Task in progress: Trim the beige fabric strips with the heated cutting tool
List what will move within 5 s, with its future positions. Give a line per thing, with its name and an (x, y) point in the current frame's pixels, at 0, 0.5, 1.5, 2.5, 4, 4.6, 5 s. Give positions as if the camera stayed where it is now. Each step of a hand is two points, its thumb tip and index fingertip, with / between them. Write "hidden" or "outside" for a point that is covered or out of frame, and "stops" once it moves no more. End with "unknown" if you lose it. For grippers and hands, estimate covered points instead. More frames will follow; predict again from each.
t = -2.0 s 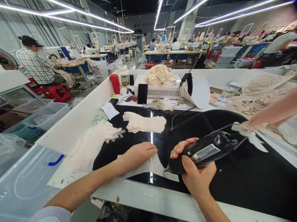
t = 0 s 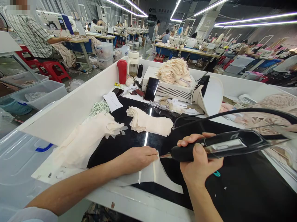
black heated cutting tool: (218, 146) (219, 151) (228, 159) (235, 168) (283, 204) (259, 186) (244, 177)
beige fabric piece: (151, 172) (149, 171) (150, 171) (149, 172) (141, 163) stops
left hand: (153, 160)/(158, 159) (151, 159)/(158, 159) (154, 167)/(158, 168) (153, 167)/(156, 168) (157, 181)/(161, 180) stops
right hand: (192, 140)/(203, 136) (193, 144)/(203, 140) (191, 149)/(203, 144) (197, 154)/(209, 149) (216, 179)/(228, 170) (205, 167)/(216, 160) (198, 161)/(209, 154)

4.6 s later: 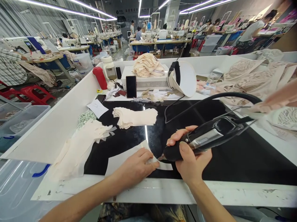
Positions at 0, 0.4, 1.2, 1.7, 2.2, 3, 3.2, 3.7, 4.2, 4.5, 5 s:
black heated cutting tool: (203, 139) (194, 136) (202, 124) (218, 116) stops
beige fabric piece: (137, 155) (136, 156) (143, 161) (142, 156) (137, 156) (136, 117) (138, 117) (136, 119) stops
beige fabric piece: hidden hidden hidden hidden hidden hidden hidden hidden (86, 149) (85, 149) (124, 157)
left hand: (155, 166)/(158, 165) (155, 166)/(158, 165) (151, 153)/(151, 156) (147, 141)/(146, 145) (149, 150)/(144, 151) (126, 103)/(126, 111) (127, 107)/(127, 111) (122, 113)/(121, 115) (91, 132)/(90, 134) (89, 129)/(90, 132) (121, 147)/(116, 146)
right hand: (177, 139)/(185, 131) (171, 137)/(180, 129) (189, 131)/(204, 122) (158, 156)/(158, 160) (142, 138)/(142, 142) (147, 111)/(146, 114) (150, 109)/(149, 111) (148, 117)/(149, 112) (142, 131)/(142, 130) (136, 139)/(136, 138) (125, 154)/(122, 144)

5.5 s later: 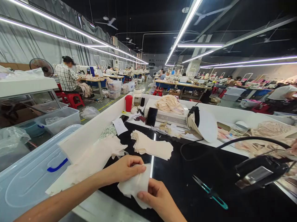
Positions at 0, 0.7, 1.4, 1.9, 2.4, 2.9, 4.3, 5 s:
black heated cutting tool: (253, 177) (253, 177) (253, 177) (253, 177) (253, 177) (228, 183) (222, 196) (219, 195)
beige fabric piece: (136, 184) (141, 175) (156, 179) stops
left hand: (147, 169)/(139, 174) (150, 162)/(145, 167) (155, 205)/(156, 193) (151, 203)/(154, 194) (161, 207)/(159, 204) (164, 205)/(162, 208) (165, 198)/(165, 202) (161, 209)/(166, 205)
right hand: (138, 192)/(133, 190) (146, 179)/(148, 188) (183, 174)/(172, 165) (178, 183)/(162, 171) (218, 192)/(296, 179) (194, 175)/(224, 161) (189, 189)/(210, 174) (187, 188)/(209, 173)

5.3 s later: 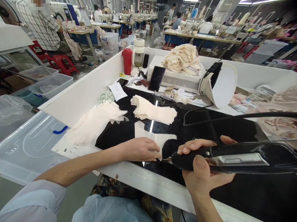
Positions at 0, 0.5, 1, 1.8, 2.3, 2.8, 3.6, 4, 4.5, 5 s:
black heated cutting tool: (233, 158) (233, 158) (234, 155) (228, 153) (225, 153) (225, 161) (256, 149) (254, 149) (249, 149) (258, 154)
beige fabric piece: (153, 138) (153, 138) (153, 138) (153, 138) (152, 138) (153, 140) (141, 139) stops
left hand: (158, 160)/(160, 157) (157, 160)/(159, 157) (157, 159)/(159, 157) (157, 159)/(158, 158) (157, 159)/(158, 158) (157, 162)/(158, 158) (166, 163)/(170, 157) (162, 159)/(166, 153) stops
right hand: (192, 151)/(223, 138) (192, 149)/(223, 137) (195, 147)/(225, 136) (190, 145)/(220, 134) (188, 145)/(216, 134) (184, 151)/(213, 139) (213, 139)/(244, 134) (207, 139)/(244, 133) (206, 139)/(241, 133) (212, 142)/(244, 136)

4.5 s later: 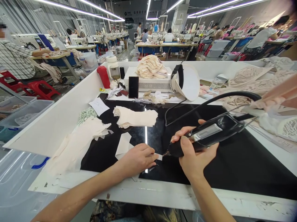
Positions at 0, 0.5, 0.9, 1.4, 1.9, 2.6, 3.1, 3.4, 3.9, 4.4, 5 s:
black heated cutting tool: (204, 135) (210, 137) (205, 138) (203, 137) (207, 140) (208, 141) (210, 142) (211, 142) (197, 136) (198, 137) (202, 140)
left hand: (156, 164)/(157, 158) (155, 164)/(157, 157) (156, 164)/(158, 157) (154, 162)/(156, 157) (149, 161)/(151, 161) (151, 163)/(153, 165) stops
right hand: (178, 134)/(200, 122) (181, 135)/(202, 124) (179, 137)/(199, 125) (178, 135)/(198, 124) (180, 138)/(202, 128) (180, 139)/(202, 128) (181, 140)/(203, 129) (181, 140)/(203, 129) (172, 136)/(191, 125) (173, 136)/(192, 126) (178, 139)/(196, 128)

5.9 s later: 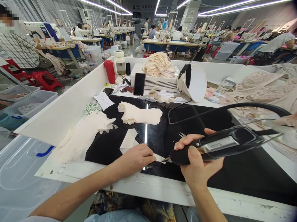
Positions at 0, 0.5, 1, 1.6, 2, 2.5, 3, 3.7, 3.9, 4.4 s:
black heated cutting tool: (215, 146) (213, 146) (218, 155) (219, 162) (222, 164) (213, 147) (202, 142) (200, 143) (201, 146) (200, 146)
beige fabric piece: (134, 145) (134, 145) (136, 145) (137, 147) (138, 149) stops
left hand: (152, 158)/(155, 160) (150, 157)/(154, 157) (147, 159)/(149, 159) (148, 162)/(150, 161) (154, 186)/(156, 163) (155, 187)/(157, 164) (153, 188)/(157, 164) (154, 182)/(154, 163) (153, 180)/(152, 163) (147, 184)/(151, 164)
right hand: (187, 142)/(205, 132) (184, 143)/(203, 132) (183, 149)/(206, 139) (182, 154)/(206, 143) (183, 155)/(206, 144) (183, 142)/(206, 133) (176, 138)/(195, 130) (171, 140)/(191, 131) (170, 142)/(189, 133) (169, 143)/(188, 133)

